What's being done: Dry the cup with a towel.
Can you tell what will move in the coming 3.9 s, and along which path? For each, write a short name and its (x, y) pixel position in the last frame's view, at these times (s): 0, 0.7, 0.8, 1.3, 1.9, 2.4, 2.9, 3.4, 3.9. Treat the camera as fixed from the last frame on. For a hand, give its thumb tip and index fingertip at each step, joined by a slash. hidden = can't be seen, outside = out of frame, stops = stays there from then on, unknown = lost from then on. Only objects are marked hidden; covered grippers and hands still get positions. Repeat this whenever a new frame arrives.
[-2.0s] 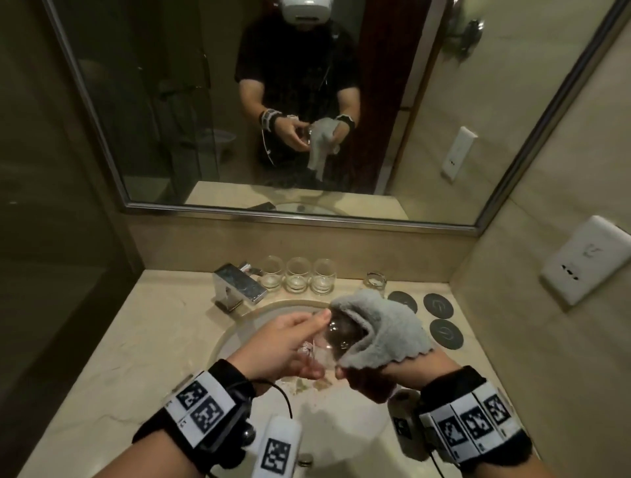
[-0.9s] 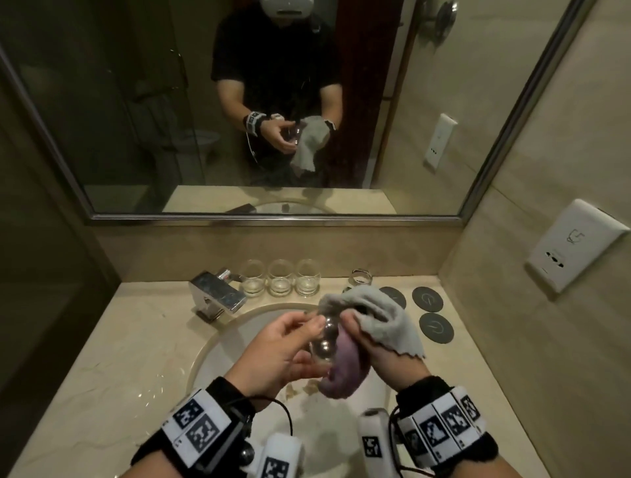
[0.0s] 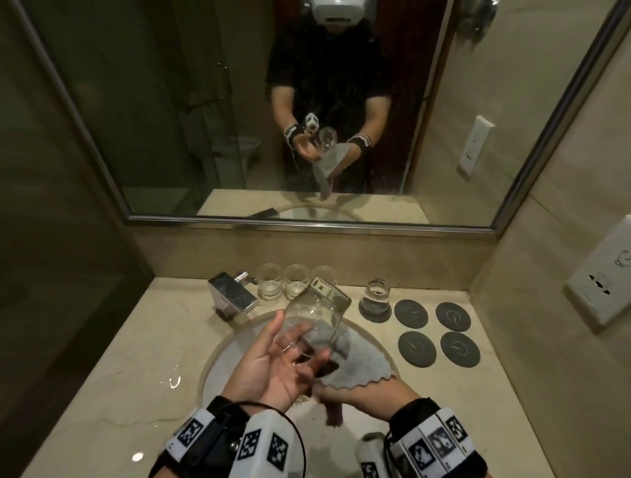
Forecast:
clear drinking glass: (315, 315) (365, 314) (374, 314) (432, 302) (415, 301) stops
clear drinking glass: (324, 274) (324, 274) (324, 274) (324, 274) (324, 274) (324, 274) (323, 282) (325, 287) (308, 286)
gray and purple towel: (353, 365) (368, 357) (372, 356) (383, 335) (364, 338) (353, 336) (301, 341) (250, 355) (246, 331)
left hand: (287, 311)/(317, 324) (346, 305)/(356, 310) (355, 297)/(365, 311) (369, 292)/(376, 310) (346, 306)/(353, 319) (332, 307)/(342, 318) (273, 315)/(287, 324) (220, 330)/(238, 337) (219, 298)/(237, 307)
right hand: (307, 391)/(309, 353) (382, 307)/(380, 291) (393, 307)/(392, 291) (429, 295)/(446, 283) (404, 296)/(421, 282) (400, 278)/(418, 263) (318, 297)/(320, 283) (330, 295)/(327, 298) (310, 310)/(304, 312)

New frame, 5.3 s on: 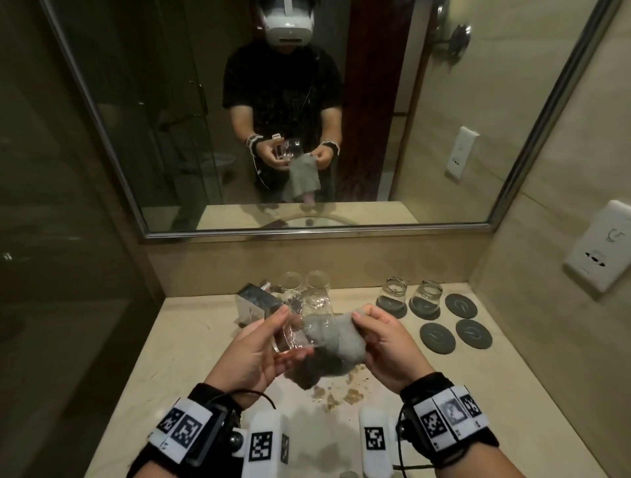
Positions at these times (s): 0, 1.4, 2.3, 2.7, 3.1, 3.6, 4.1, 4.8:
clear drinking glass: (304, 323) (335, 322) (398, 320) (410, 322) (424, 317) (424, 313) (412, 313) (424, 320)
gray and purple towel: (333, 348) (353, 346) (401, 344) (412, 346) (426, 341) (424, 336) (416, 336) (423, 342)
left hand: (286, 308)/(301, 314) (315, 305)/(327, 316) (379, 304)/(363, 300) (385, 315)/(366, 298) (398, 324)/(392, 292) (397, 309)/(372, 285) (382, 310)/(371, 290) (397, 323)/(386, 296)
right hand: (353, 312)/(360, 324) (345, 361)/(337, 354) (390, 344)/(384, 334) (402, 339)/(392, 330) (417, 336)/(406, 327) (421, 328)/(404, 316) (410, 320)/(398, 318) (427, 327)/(401, 320)

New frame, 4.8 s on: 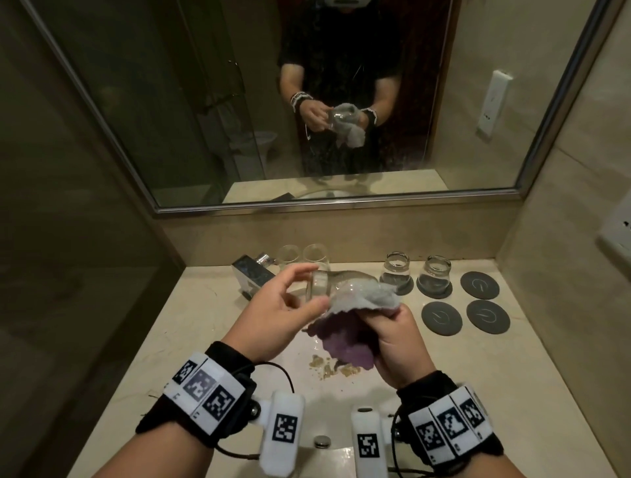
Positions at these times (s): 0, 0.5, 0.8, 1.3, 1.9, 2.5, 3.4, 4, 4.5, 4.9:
gray and purple towel: (353, 317) (356, 317) (363, 318) (369, 321) (365, 313) (353, 323) (358, 319) (357, 320) (356, 327) (364, 322)
left hand: (327, 296)/(323, 267) (328, 285)/(316, 259) (337, 298)/(329, 262) (333, 287)/(332, 278) (338, 288)/(332, 261) (332, 303)/(326, 271) (322, 291)/(319, 271) (321, 296)/(319, 270) (335, 314)/(327, 272) (329, 298)/(323, 267)
right hand: (350, 301)/(340, 293) (350, 307)/(347, 294) (356, 305)/(351, 291) (359, 309)/(357, 293) (357, 303)/(354, 292) (353, 301)/(343, 291) (344, 317)/(342, 304) (347, 320)/(343, 310) (346, 323)/(340, 305) (348, 320)/(344, 311)

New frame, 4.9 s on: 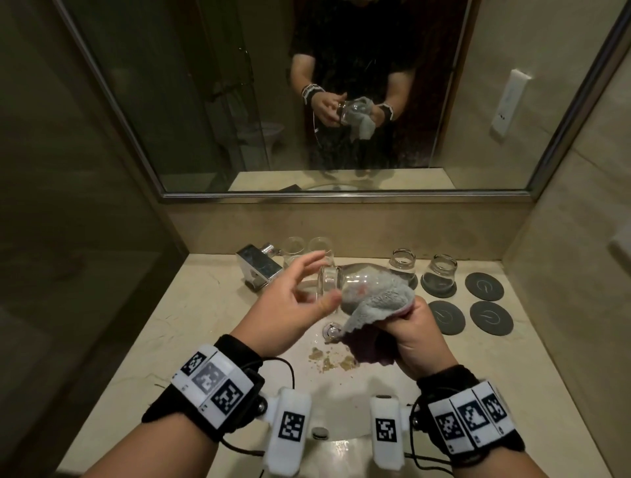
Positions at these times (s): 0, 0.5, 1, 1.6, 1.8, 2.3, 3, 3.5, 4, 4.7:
clear drinking glass: (353, 286) (355, 288) (353, 284) (347, 287) (347, 289) (345, 290) (329, 293) (309, 276) (311, 274) (278, 290)
gray and purple towel: (375, 314) (370, 311) (372, 310) (365, 315) (361, 313) (365, 318) (345, 327) (326, 308) (326, 299) (294, 315)
left hand: (341, 289)/(334, 258) (333, 278)/(332, 267) (341, 287)/(334, 251) (338, 305)/(336, 266) (319, 266)/(326, 273) (336, 313)/(340, 269) (316, 297)/(315, 265) (295, 281)/(297, 250) (298, 291)/(295, 255) (275, 312)/(279, 269)
right hand: (358, 312)/(355, 303) (354, 311)/(351, 302) (358, 306)/(354, 296) (354, 307)/(353, 288) (348, 312)/(345, 300) (356, 305)/(351, 289) (326, 322)/(323, 294) (311, 305)/(307, 275) (305, 307)/(304, 289) (287, 306)/(279, 290)

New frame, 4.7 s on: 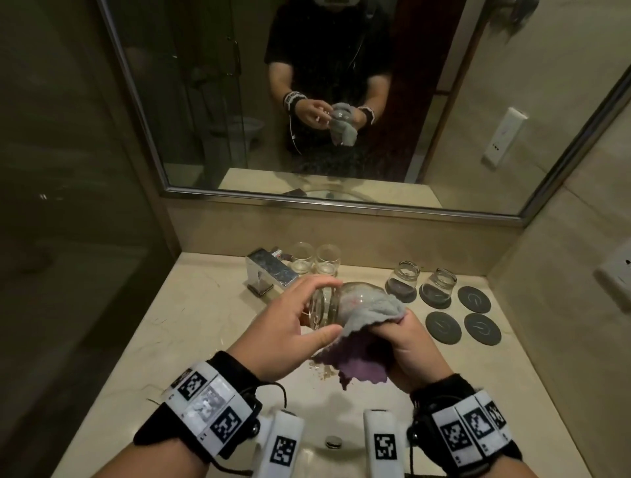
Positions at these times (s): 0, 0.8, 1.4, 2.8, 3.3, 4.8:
clear drinking glass: (345, 306) (328, 310) (333, 310) (328, 298) (320, 303) (329, 297)
gray and purple towel: (365, 331) (353, 329) (357, 322) (348, 316) (342, 330) (348, 321)
left hand: (341, 327)/(344, 283) (329, 334)/(328, 278) (327, 307)/(325, 282) (323, 302)/(319, 268) (323, 320)/(321, 276) (327, 297)/(323, 260)
right hand: (356, 322)/(347, 305) (336, 332)/(344, 284) (348, 318)/(349, 287) (333, 312)/(342, 288) (346, 299)/(337, 291) (347, 297)/(343, 283)

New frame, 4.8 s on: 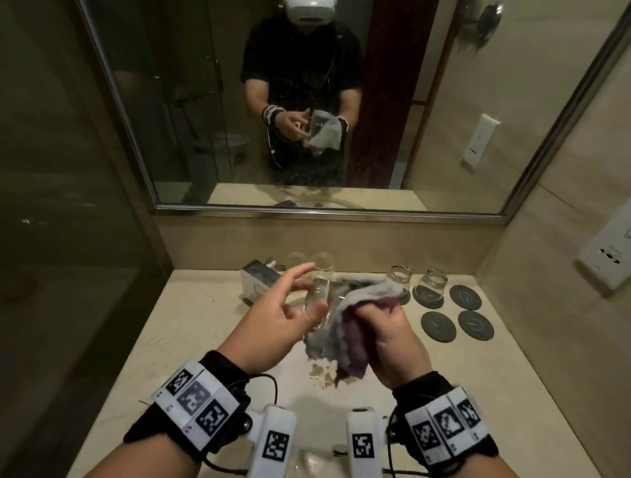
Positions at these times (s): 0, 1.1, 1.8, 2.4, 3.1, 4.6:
clear drinking glass: (330, 301) (341, 305) (337, 304) (333, 308) (340, 326) (351, 315)
gray and purple towel: (350, 323) (360, 324) (361, 324) (356, 346) (350, 356) (387, 323)
left hand: (330, 300)/(323, 265) (335, 299)/(326, 278) (330, 298)/(323, 274) (340, 316)/(335, 279) (347, 331)/(338, 284) (370, 332)/(355, 293)
right hand: (348, 299)/(342, 287) (351, 304)/(347, 293) (351, 304)/(344, 292) (359, 290)/(331, 297) (322, 371)/(325, 321) (377, 298)/(368, 292)

